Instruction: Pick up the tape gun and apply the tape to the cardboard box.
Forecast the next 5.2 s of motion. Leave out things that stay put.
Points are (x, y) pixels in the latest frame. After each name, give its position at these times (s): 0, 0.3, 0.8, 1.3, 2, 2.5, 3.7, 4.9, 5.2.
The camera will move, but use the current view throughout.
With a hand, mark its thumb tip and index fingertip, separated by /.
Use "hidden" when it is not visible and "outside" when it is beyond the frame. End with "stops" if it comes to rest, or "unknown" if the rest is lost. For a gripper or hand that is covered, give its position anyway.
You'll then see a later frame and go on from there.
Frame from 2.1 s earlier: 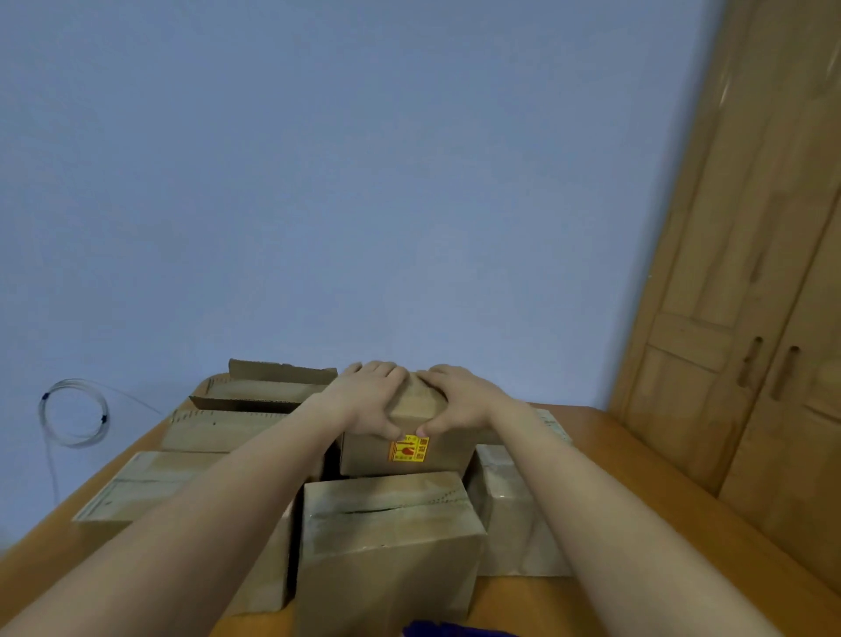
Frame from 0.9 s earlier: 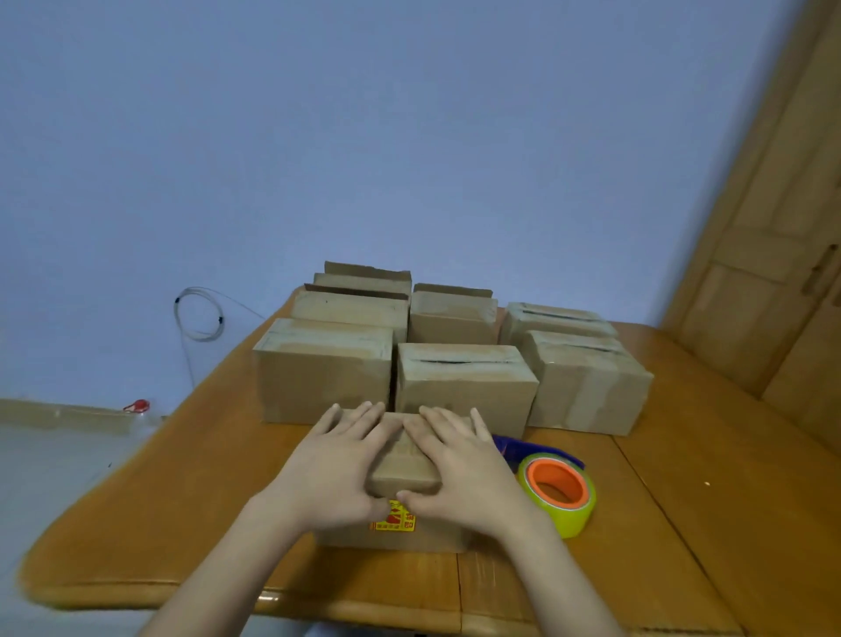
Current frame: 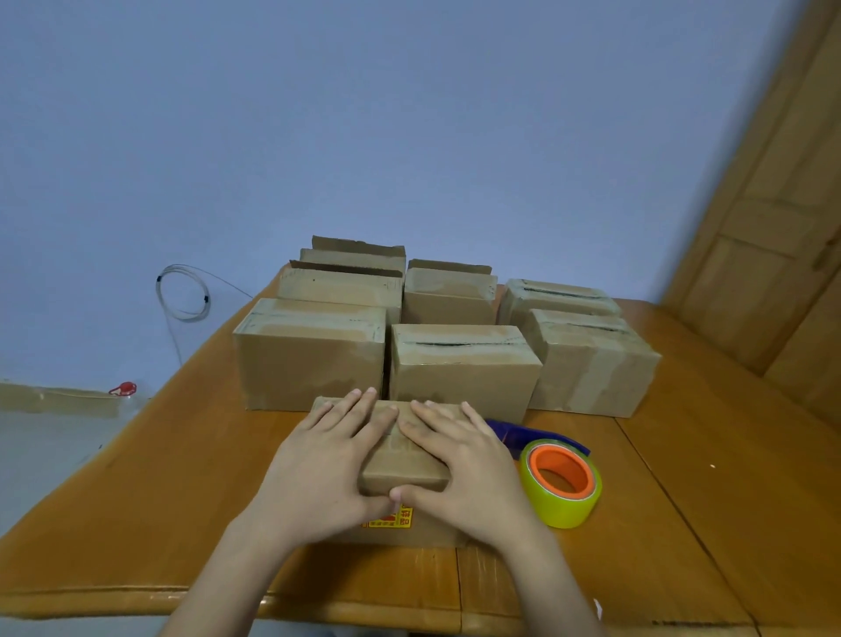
cardboard box with yellow sticker: (394, 475) (398, 469) (405, 478) (401, 479) (393, 494) stops
blue and orange tape gun with yellow roll: (552, 473) (552, 473) (535, 471) (552, 443) (509, 398) (492, 419) (524, 412) stops
left hand: (402, 506)/(383, 434) (397, 507)/(381, 426) (402, 500)/(403, 385) (405, 497)/(402, 390) (452, 389)/(433, 326) (441, 374)/(423, 343) (434, 407)/(412, 381) (461, 411)/(463, 377) (474, 400)/(459, 388)
right hand: (388, 485)/(393, 408) (443, 430)/(432, 388) (540, 452)/(512, 405) (584, 430)/(544, 389) (538, 372)/(497, 329) (515, 395)/(484, 344) (549, 389)/(521, 339) (557, 387)/(524, 341) (551, 394)/(518, 347)

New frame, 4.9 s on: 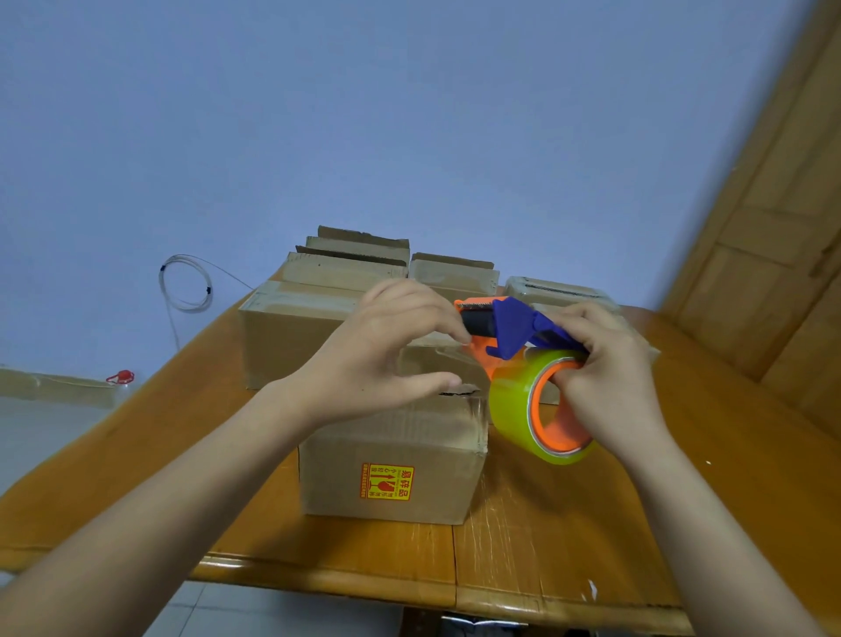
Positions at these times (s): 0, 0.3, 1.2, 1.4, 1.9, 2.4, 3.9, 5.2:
blue and orange tape gun with yellow roll: (532, 378) (527, 382) (516, 400) (524, 370) (543, 347) (562, 384) (592, 377) (590, 380)
left hand: (464, 376)/(467, 344) (477, 364)/(463, 355) (461, 339)/(451, 341) (455, 319)/(446, 324) (427, 304)/(425, 319) (322, 335)/(320, 348) (316, 329)/(321, 322) (304, 336)/(328, 339)
right hand: (558, 363)/(527, 317) (552, 371)/(521, 324) (548, 399)/(509, 336) (565, 372)/(513, 300) (581, 336)/(519, 285) (594, 372)/(541, 329) (637, 388)/(589, 327) (632, 390)/(589, 332)

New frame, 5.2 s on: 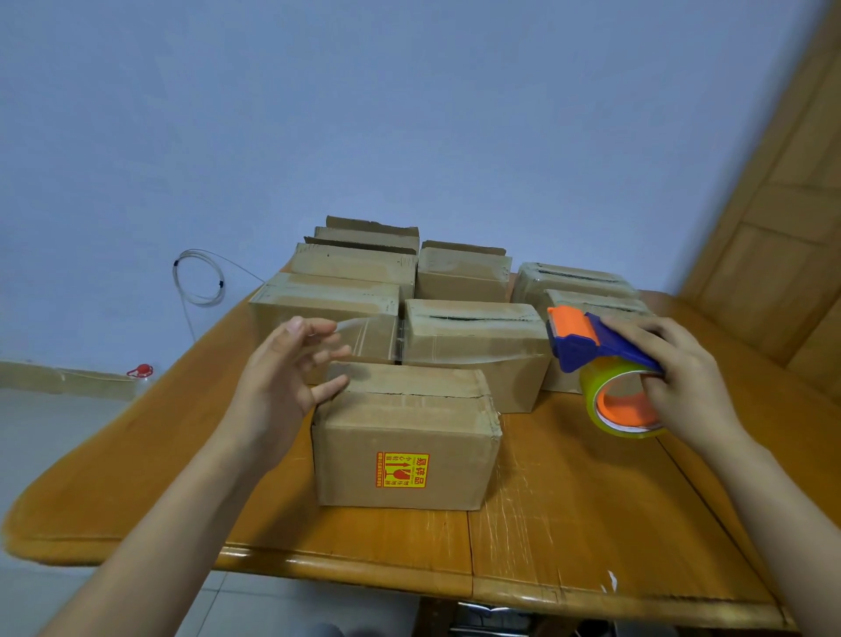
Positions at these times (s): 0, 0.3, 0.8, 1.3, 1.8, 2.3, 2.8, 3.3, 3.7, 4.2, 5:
blue and orange tape gun with yellow roll: (608, 368) (595, 391) (568, 405) (554, 425) (552, 427) (550, 429) (544, 436) (547, 435) (547, 432) (550, 433) (544, 440)
left hand: (312, 328)/(338, 330) (274, 317)/(318, 340) (248, 330)/(291, 353) (258, 338)/(287, 359) (290, 355)/(300, 385) (313, 381)/(316, 415) (308, 364)/(312, 390) (367, 374)/(364, 376) (338, 376)/(361, 386) (379, 379)/(388, 386) (445, 419)/(426, 339)
right hand: (653, 377)/(607, 318) (641, 400)/(590, 340) (608, 409)/(558, 357) (584, 429)/(545, 374) (578, 430)/(545, 375) (574, 434)/(544, 376) (574, 437)/(542, 382) (572, 435)/(546, 379) (569, 434)/(543, 378) (568, 434)/(545, 378) (568, 449)/(544, 387)

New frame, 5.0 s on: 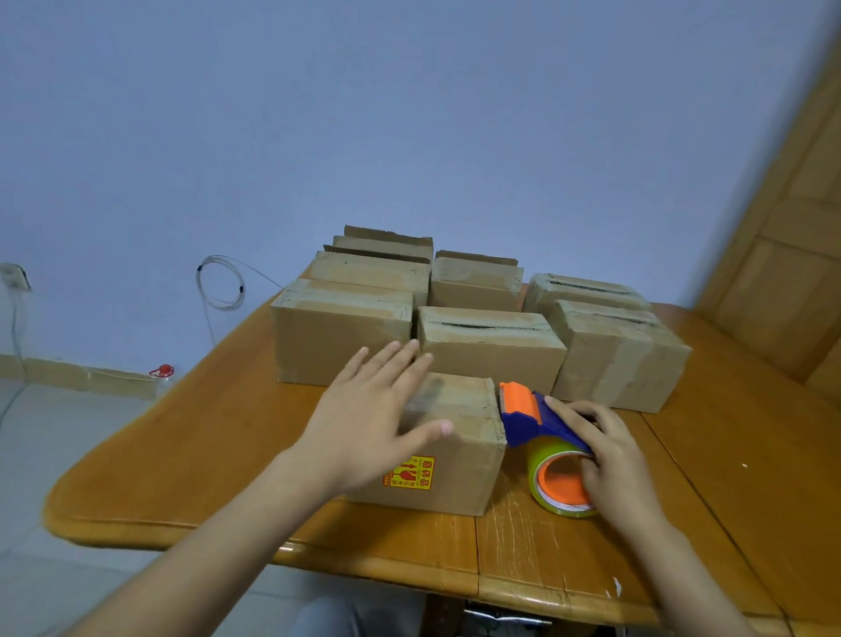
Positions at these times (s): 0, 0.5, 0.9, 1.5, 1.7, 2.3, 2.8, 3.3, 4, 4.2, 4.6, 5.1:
cardboard box with yellow sticker: (418, 444) (353, 433) (342, 430) (342, 428) (342, 427) (341, 426) (350, 428) (391, 446) (431, 491) stops
blue and orange tape gun with yellow roll: (552, 447) (499, 451) (498, 453) (519, 468) (511, 465) (517, 450) (565, 445) (581, 428) (587, 424) (588, 425) (585, 418) (582, 414)
left hand: (454, 418)/(438, 343) (466, 439)/(455, 366) (448, 435)/(448, 366) (442, 428)/(450, 367) (446, 431)/(451, 367) (444, 463)/(453, 421) (458, 448)/(449, 398) (471, 422)/(472, 340) (501, 453)/(478, 385) (507, 471)/(498, 396) (502, 384)/(496, 323) (504, 360)/(494, 360)
right hand: (575, 456)/(552, 394) (526, 461)/(502, 392) (523, 462)/(498, 399) (533, 470)/(508, 407) (520, 460)/(484, 400) (537, 484)/(501, 409) (591, 446)/(546, 379) (605, 430)/(567, 363) (612, 424)/(581, 362) (610, 424)/(581, 361) (615, 418)/(566, 345) (606, 406)/(559, 337)

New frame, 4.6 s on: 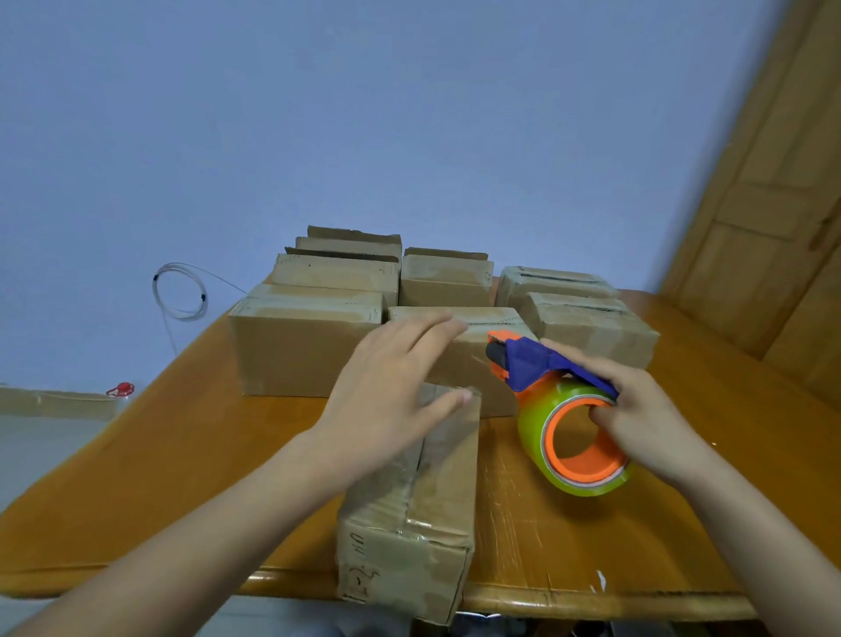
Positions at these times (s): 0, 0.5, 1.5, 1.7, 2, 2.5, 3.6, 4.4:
blue and orange tape gun with yellow roll: (561, 414) (558, 410) (535, 374) (586, 382) (587, 389) (577, 393) (557, 418) (536, 435)
left hand: (475, 386)/(466, 322) (477, 360)/(467, 361) (427, 337)/(424, 339) (376, 326)/(371, 329) (380, 347)/(384, 348) (374, 361)/(385, 361) (382, 381)/(387, 379) (398, 414)/(397, 367)
right hand: (591, 411)/(539, 340) (581, 399)/(532, 333) (557, 364)/(513, 308) (608, 376)/(561, 320) (613, 389)/(563, 339) (601, 402)/(561, 346) (580, 438)/(549, 372) (558, 459)/(530, 388)

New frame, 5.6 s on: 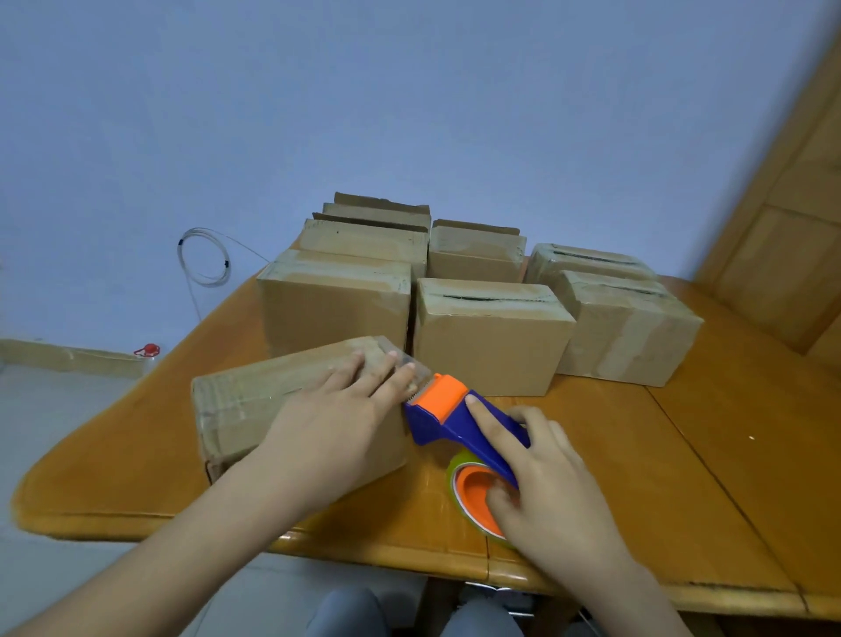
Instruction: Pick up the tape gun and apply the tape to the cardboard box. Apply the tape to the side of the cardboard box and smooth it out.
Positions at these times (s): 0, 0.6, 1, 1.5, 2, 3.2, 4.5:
cardboard box with yellow sticker: (300, 420) (295, 419) (294, 418) (297, 416) (300, 418) (315, 402) (310, 400)
blue and orange tape gun with yellow roll: (470, 447) (470, 457) (471, 472) (472, 481) (462, 448) (534, 445) (530, 440)
left hand: (382, 408)/(426, 344) (402, 390)/(428, 336) (402, 388)/(426, 342) (405, 387)/(420, 347) (424, 395)/(424, 337) (377, 429)/(389, 396) (396, 444)/(412, 341)
right hand: (477, 466)/(482, 381) (489, 492)/(460, 398) (490, 546)/(469, 421) (497, 551)/(461, 430) (508, 568)/(461, 449) (546, 441)/(528, 407) (406, 445)/(406, 360)

